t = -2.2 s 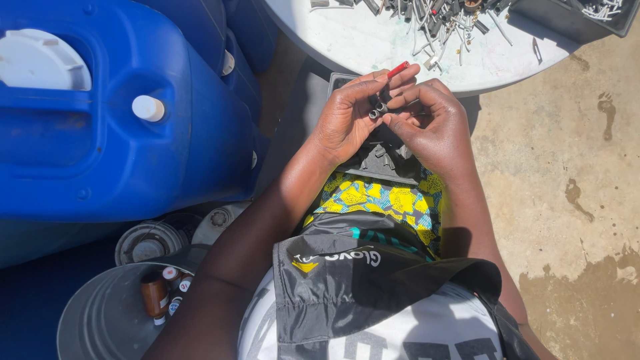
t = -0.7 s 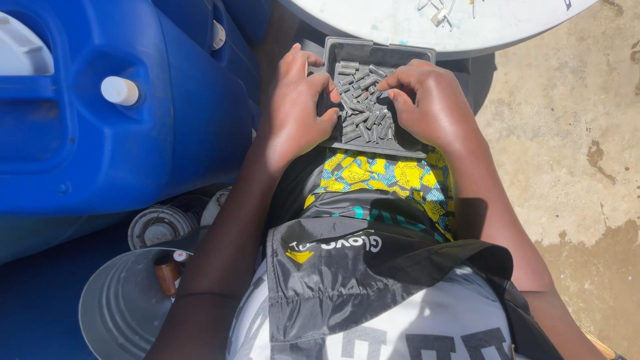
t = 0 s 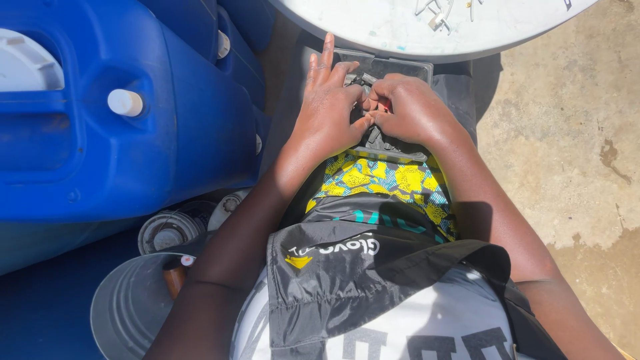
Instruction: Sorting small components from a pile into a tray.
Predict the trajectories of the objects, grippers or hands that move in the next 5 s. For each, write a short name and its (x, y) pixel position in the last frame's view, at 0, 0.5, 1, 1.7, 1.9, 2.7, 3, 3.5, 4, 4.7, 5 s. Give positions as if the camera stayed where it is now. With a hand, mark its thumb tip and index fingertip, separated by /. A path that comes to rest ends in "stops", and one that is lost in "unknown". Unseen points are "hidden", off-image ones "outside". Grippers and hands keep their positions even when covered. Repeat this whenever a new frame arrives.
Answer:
black square plastic tray: (380, 107) (380, 107) (380, 107) (380, 107) (380, 107) (388, 75) (396, 78) stops
long red plastic tube: (384, 106) (416, 89) (416, 94) hidden hidden (452, 81) (487, 79) (439, 88) hidden hidden hidden
small red plastic cap: hidden hidden hidden (365, 61) (351, 56) (365, 49) (377, 64) (393, 74) (399, 74) (394, 84) (400, 82)
short grey sleeve: hidden hidden hidden hidden hidden hidden hidden (385, 74) (388, 78) (385, 85) (392, 86)
left hand: (369, 114)/(359, 110) (364, 110)/(364, 103) (361, 112)/(364, 97) (358, 67)/(364, 58) (347, 67)/(355, 58) (358, 54)/(367, 37) (374, 67)/(374, 46) (386, 81)/(381, 66) (387, 82)/(376, 73) (379, 87)/(376, 83) (390, 96)/(391, 82)
right hand: (379, 110)/(375, 109) (407, 94)/(396, 87) (407, 99)/(397, 90) (386, 113)/(379, 117) (388, 113)/(379, 119) (434, 70)/(436, 67) (452, 53)/(473, 53) (391, 83)/(392, 69) (398, 77)/(403, 76) (396, 83)/(396, 83) (404, 84)/(399, 83)

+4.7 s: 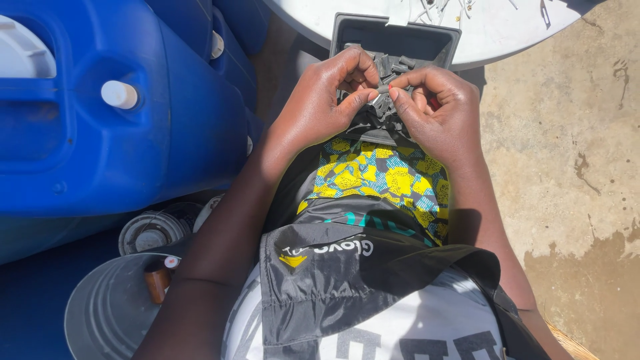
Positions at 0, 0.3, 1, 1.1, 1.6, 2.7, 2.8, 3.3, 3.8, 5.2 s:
long red plastic tube: hidden hidden (464, 106) (456, 108) hidden (433, 110) (437, 110) (445, 112) (384, 117) hidden
small red plastic cap: (390, 89) (396, 87) (460, 86) (452, 90) hidden (426, 100) (433, 100) hidden hidden hidden
short grey sleeve: hidden hidden hidden hidden (369, 55) (380, 64) (363, 45) (353, 46) hidden hidden
red plastic tube: hidden hidden hidden hidden hidden (393, 87) (399, 80) (466, 53) (392, 81) hidden
left hand: (376, 90)/(374, 86) (387, 99)/(388, 86) (337, 103)/(335, 97) (332, 109)/(330, 109) (371, 65)/(367, 59) (379, 67)/(380, 64) (361, 49)/(363, 48) (358, 67)/(366, 56) (373, 73)/(404, 88) (454, 52)/(480, 18)
right hand: (392, 88)/(392, 88) (399, 90)/(395, 88) (481, 69)/(460, 67) (471, 66)/(449, 72) (412, 82)/(403, 79) (391, 93)/(399, 97) (401, 89)/(407, 91) (469, 63)/(454, 69) (399, 89)/(397, 89) (421, 69)/(409, 54)

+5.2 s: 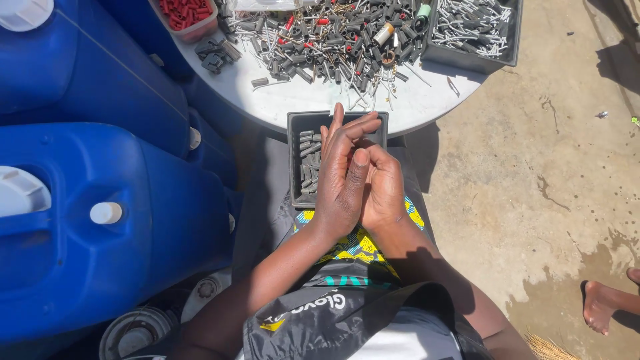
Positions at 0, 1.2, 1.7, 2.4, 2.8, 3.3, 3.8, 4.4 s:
short grey sleeve: hidden hidden (364, 70) (373, 124) (340, 156) (346, 161) (343, 164) (346, 167)
left hand: (362, 152)/(380, 120) outside (343, 149)/(355, 148) (341, 153)/(340, 136) (340, 158)/(340, 147) (340, 162)/(341, 155) (336, 164)/(335, 159) (338, 168)/(337, 163)
right hand: (359, 148)/(348, 138) (401, 110)/(403, 101) (350, 73)/(365, 67) (372, 127)/(380, 114) (350, 160)/(352, 148) (353, 161)/(350, 156) (352, 160)/(349, 158) (352, 168)/(352, 164)

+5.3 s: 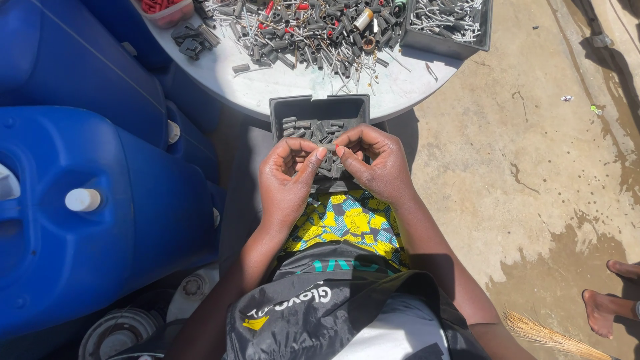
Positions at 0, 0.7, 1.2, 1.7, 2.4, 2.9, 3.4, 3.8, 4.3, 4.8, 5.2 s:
short grey sleeve: (330, 148) (323, 151) (322, 150) (323, 150) (312, 147) (317, 157) (316, 165) (323, 158) (301, 146) (295, 152) (309, 156)
red plastic tube: hidden hidden (330, 150) hidden hidden hidden hidden (322, 187) (334, 182) hidden hidden
thin white rod: (399, 62) (399, 62) (404, 70) (419, 93) (342, 138) (343, 141) (336, 153) (332, 155) (299, 130) (286, 137) (309, 142)
left hand: (323, 149)/(315, 148) (319, 150)/(313, 138) (317, 152)/(320, 145) (320, 153)/(317, 140) (314, 151)/(307, 134) (324, 158)/(321, 144) (326, 166)/(313, 136) (328, 160)/(312, 133) (302, 146)/(300, 129) (293, 147)/(295, 132) (310, 154)/(315, 144)
right hand: (338, 149)/(336, 147) (410, 69)/(411, 62) (421, 71)/(419, 71) (428, 102)/(429, 92) (356, 129)/(356, 127) (360, 130)/(361, 128) (351, 141)/(352, 140) (347, 141)/(346, 142) (345, 173)/(342, 177) (328, 182)/(337, 184) (332, 144)/(324, 135)

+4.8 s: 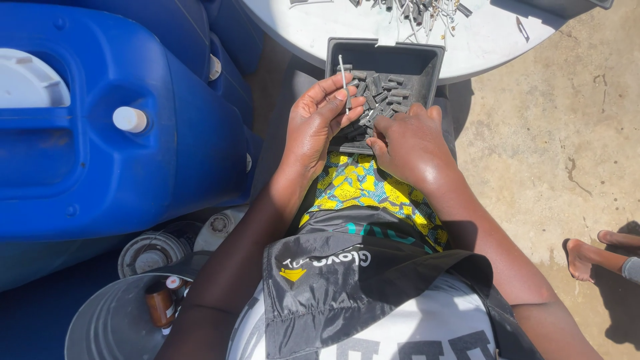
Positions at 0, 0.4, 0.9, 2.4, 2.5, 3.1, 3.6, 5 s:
short grey sleeve: (348, 101) (363, 107) hidden hidden hidden (370, 91) (372, 96) hidden
red plastic tube: hidden hidden hidden hidden hidden (456, 23) (462, 49) hidden
thin white rod: (344, 80) (369, 90) (439, 89) (413, 108) (429, 90) hidden hidden hidden
left hand: (347, 94)/(351, 78) (365, 105)/(371, 94) (351, 100)/(365, 98) (403, 106)/(405, 105) (404, 100)/(406, 92) (353, 56)/(384, 60) (332, 55)/(374, 55) outside
right hand: (375, 141)/(384, 145) (394, 96)/(386, 85) (450, 78)/(439, 76) (405, 98)/(406, 94) (421, 77)/(424, 74) outside outside/(458, 8) (462, 32)/(466, 18)

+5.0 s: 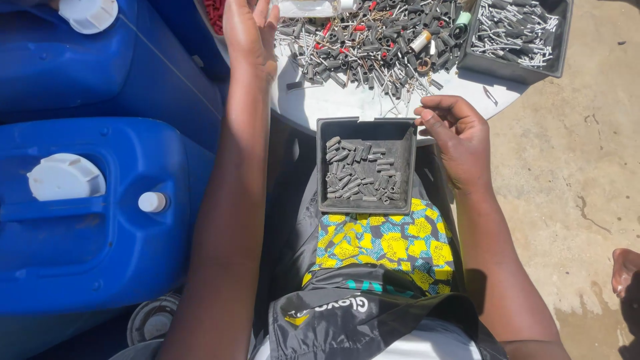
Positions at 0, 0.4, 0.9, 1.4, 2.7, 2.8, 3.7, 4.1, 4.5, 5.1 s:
red plastic tube: hidden (382, 55) (400, 70) (380, 143) (401, 135) (415, 128) hidden hidden (431, 149) (438, 135)
short grey sleeve: hidden (389, 57) (391, 70) (371, 143) (367, 145) hidden hidden hidden hidden hidden
small red plastic cap: hidden hidden hidden hidden hidden hidden hidden hidden (397, 86) (433, 128)
thin metal pin: hidden hidden hidden hidden hidden hidden hidden hidden (398, 95) (413, 74)
left hand: outside (378, 116)/(385, 108) (369, 138)/(371, 126) (366, 146)/(366, 133) (368, 148)/(364, 138) (375, 146)/(371, 130) (341, 50)/(343, 52) (340, 58)/(341, 44) (396, 91)/(394, 66) (408, 62)/(409, 53)
right hand: (422, 112)/(425, 101) (378, 63)/(387, 48) (394, 77)/(398, 69) (381, 146)/(381, 137) (412, 133)/(408, 133) (427, 131)/(421, 127) (434, 143)/(427, 133) (426, 144)/(420, 136) (433, 129)/(414, 123) (464, 103)/(433, 100)

